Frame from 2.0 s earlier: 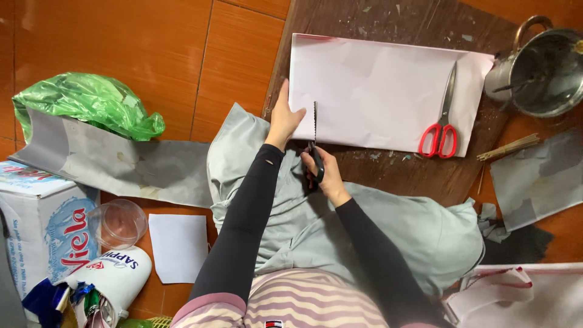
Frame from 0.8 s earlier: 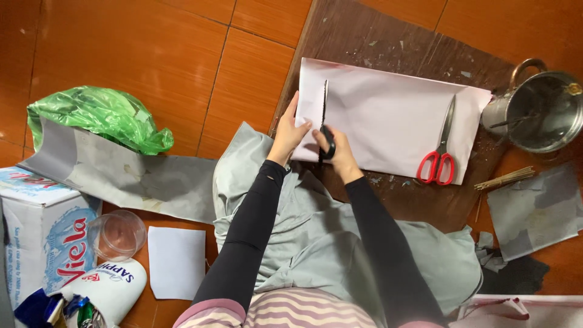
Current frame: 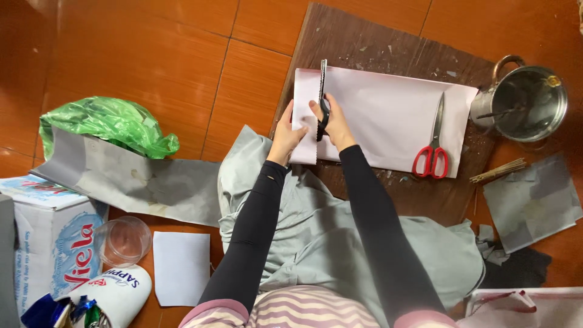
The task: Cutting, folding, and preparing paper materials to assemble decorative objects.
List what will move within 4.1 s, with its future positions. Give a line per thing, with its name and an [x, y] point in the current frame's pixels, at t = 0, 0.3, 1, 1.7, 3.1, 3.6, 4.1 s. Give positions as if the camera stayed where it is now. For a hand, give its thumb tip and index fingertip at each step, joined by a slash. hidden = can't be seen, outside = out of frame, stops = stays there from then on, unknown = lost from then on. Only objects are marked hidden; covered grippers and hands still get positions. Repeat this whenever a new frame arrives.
black pinking shears: [322, 102] [332, 142] [343, 200] [338, 184] [332, 148] [335, 127] [341, 107]
folded pale pink paper sheet: [394, 121] [397, 128] [397, 125] [397, 125] [382, 127] [385, 128] [397, 128]
pink zigzag-edged paper strip: [305, 116] [274, 100] [263, 105] stops
left hand: [306, 128]/[294, 99] [278, 115]/[256, 89] [328, 144]/[323, 140] [332, 148]/[324, 129] [320, 134]/[306, 103] [321, 135]/[307, 104] [322, 138]/[311, 105]
right hand: [310, 102]/[314, 100] [329, 149]/[334, 129] [340, 204]/[341, 186] [326, 191]/[337, 167] [326, 154]/[333, 134] [327, 133]/[335, 115] [328, 114]/[339, 96]

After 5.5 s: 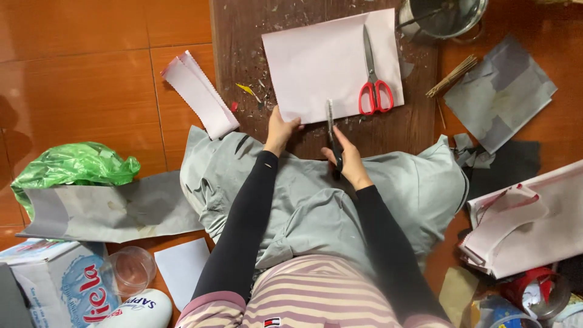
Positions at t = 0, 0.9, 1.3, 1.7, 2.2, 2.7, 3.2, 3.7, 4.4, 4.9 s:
black pinking shears: [333, 139] [304, 142] [297, 138] [295, 144] [293, 125] [293, 110] [293, 93] [285, 84] [341, 143] [338, 143]
folded pale pink paper sheet: [334, 67] [330, 72] [320, 85] [322, 90] [327, 91] [331, 93] [344, 92] [344, 92] [344, 92] [335, 96]
pink zigzag-edged paper strip: hidden hidden hidden hidden hidden hidden [268, 93] [260, 93] [201, 101] [201, 101]
left hand: [300, 118]/[291, 106] [288, 111]/[271, 95] [278, 109]/[260, 81] [277, 107]/[252, 79] [280, 107]/[257, 78] [282, 106]/[260, 77] [281, 105]/[260, 77] [273, 101]/[248, 76] [296, 120]/[290, 114] [310, 137]/[302, 126]
right hand: [322, 151]/[334, 127] [293, 152]/[300, 127] [292, 148]/[294, 129] [288, 151]/[293, 128] [284, 134]/[292, 112] [283, 119]/[290, 97] [281, 101]/[292, 78] [278, 96]/[285, 69] [329, 149]/[343, 129] [326, 154]/[340, 131]

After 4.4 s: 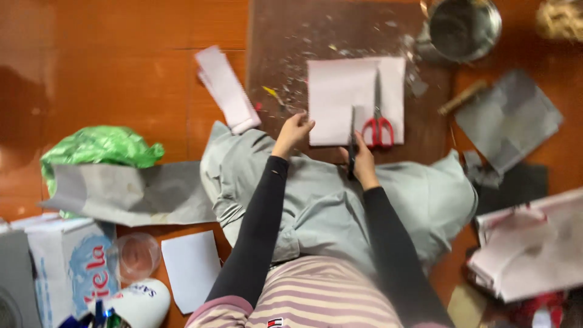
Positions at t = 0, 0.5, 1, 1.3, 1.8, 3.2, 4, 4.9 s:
black pinking shears: [353, 144] [350, 142] [339, 178] [335, 160] [334, 166] [329, 134] [330, 114] [377, 153]
folded pale pink paper sheet: [356, 101] [349, 100] [349, 103] [349, 104] [348, 102] [349, 124] [357, 128] [357, 128]
pink zigzag-edged paper strip: hidden hidden hidden hidden hidden hidden [313, 124] [223, 102]
left hand: [311, 119]/[306, 114] [323, 137]/[316, 126] [319, 134]/[308, 112] [320, 135]/[307, 110] [315, 122]/[293, 102] [316, 130]/[302, 100] [315, 134]/[303, 104] [240, 109]/[208, 91]
right hand: [341, 148]/[355, 131] [338, 151]/[353, 131] [340, 177]/[335, 167] [334, 163]/[331, 151] [323, 172]/[330, 150] [318, 137]/[326, 120] [320, 119]/[330, 103] [362, 157]/[378, 136]

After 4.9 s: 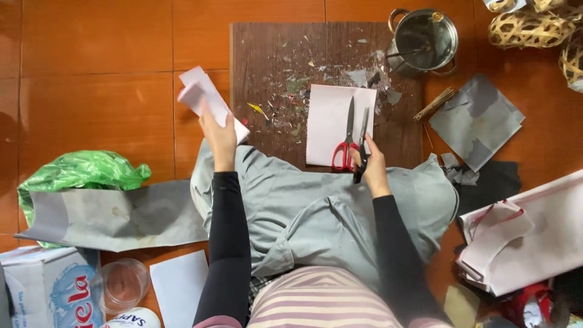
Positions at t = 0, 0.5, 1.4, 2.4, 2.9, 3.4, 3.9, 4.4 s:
black pinking shears: [362, 148] [357, 160] [347, 150] [331, 184] [323, 171] [322, 164] [320, 158] [319, 140]
folded pale pink paper sheet: [340, 127] [340, 127] [341, 126] [329, 112] [329, 110] [328, 119] [326, 126] [328, 128]
left hand: [230, 114]/[199, 99] [302, 143]/[296, 132] [327, 149]/[307, 128] [314, 145]/[296, 120] [313, 143]/[296, 117] stops
right hand: [348, 152]/[361, 132] [344, 164]/[362, 146] [335, 164]/[350, 143] [336, 182]/[329, 174] [315, 175]/[321, 156] [312, 169]/[319, 150] [311, 162]/[317, 146] [309, 145]/[316, 131]

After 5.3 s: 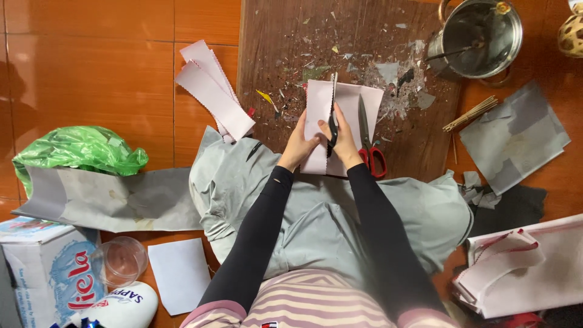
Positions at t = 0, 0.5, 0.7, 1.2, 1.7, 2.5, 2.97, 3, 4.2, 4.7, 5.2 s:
black pinking shears: [332, 117] [346, 139] [358, 157] [349, 156] [356, 156] [333, 188] [329, 172] [329, 172] [325, 169] [326, 164] [329, 153]
red-handled scissors: [367, 144] [367, 144] [367, 144] [367, 144] [375, 145] [402, 143] stops
folded pale pink paper sheet: [353, 130] [353, 130] [353, 130] [352, 132] [351, 135] [306, 98] [323, 106] [323, 106] [324, 132] [325, 136] [328, 141]
pink zigzag-edged paper strip: [316, 127] [245, 97] [221, 93] [208, 105] stops
left hand: [320, 138]/[309, 106] [254, 104]/[230, 79] [232, 97]/[202, 73] [328, 143]/[324, 139] [336, 157]/[327, 141] [307, 126]/[283, 101] [317, 135]/[298, 109] [317, 135]/[298, 108] [313, 140]/[299, 111] [316, 146]/[305, 116] [319, 151]/[311, 119]
right hand: [319, 121]/[332, 101] [333, 153]/[343, 126] [344, 169]/[356, 144] [337, 172]/[355, 149] [346, 168]/[366, 149] [326, 205]/[332, 175] [319, 188]/[331, 158] [318, 188]/[330, 158] [317, 178]/[325, 157] [317, 169]/[327, 148] [320, 158]/[332, 137]

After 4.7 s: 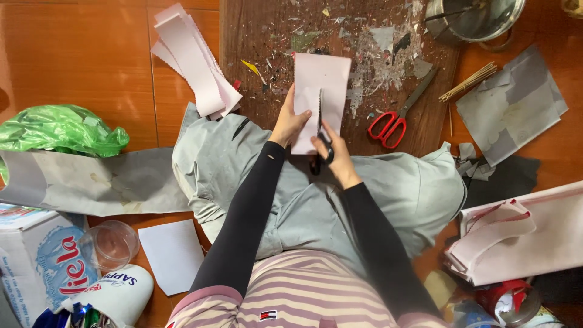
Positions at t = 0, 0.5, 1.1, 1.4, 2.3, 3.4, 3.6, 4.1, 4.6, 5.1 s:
black pinking shears: [321, 134] [324, 123] [333, 95] [335, 99] [421, 118] stops
folded pale pink paper sheet: [320, 104] [323, 110] [339, 106] [339, 106] [339, 106] [339, 106] [339, 106] [339, 106] [342, 106] [360, 101]
pink zigzag-edged paper strip: hidden hidden [312, 108] [312, 109] [244, 62] hidden hidden hidden hidden hidden
stack of pink paper strips: hidden hidden hidden hidden hidden [205, 53] [200, 47] [247, 36] [311, 98] [310, 95]
left hand: [311, 113]/[299, 82] [314, 118]/[306, 85] [315, 118]/[308, 86] [315, 119]/[308, 85] [253, 75]/[228, 42] [218, 72]/[203, 70] [212, 64]/[193, 53] [242, 48]/[239, 20] [308, 115]/[303, 93] [306, 107]/[301, 92]
right hand: [312, 137]/[322, 116] [315, 125]/[328, 104] [323, 101]/[335, 82] [328, 106]/[348, 85] [376, 126]/[384, 112] [230, 88]/[234, 72] [236, 91]/[237, 73] [360, 143]/[358, 137] [345, 132]/[349, 125] [366, 108]/[376, 94]

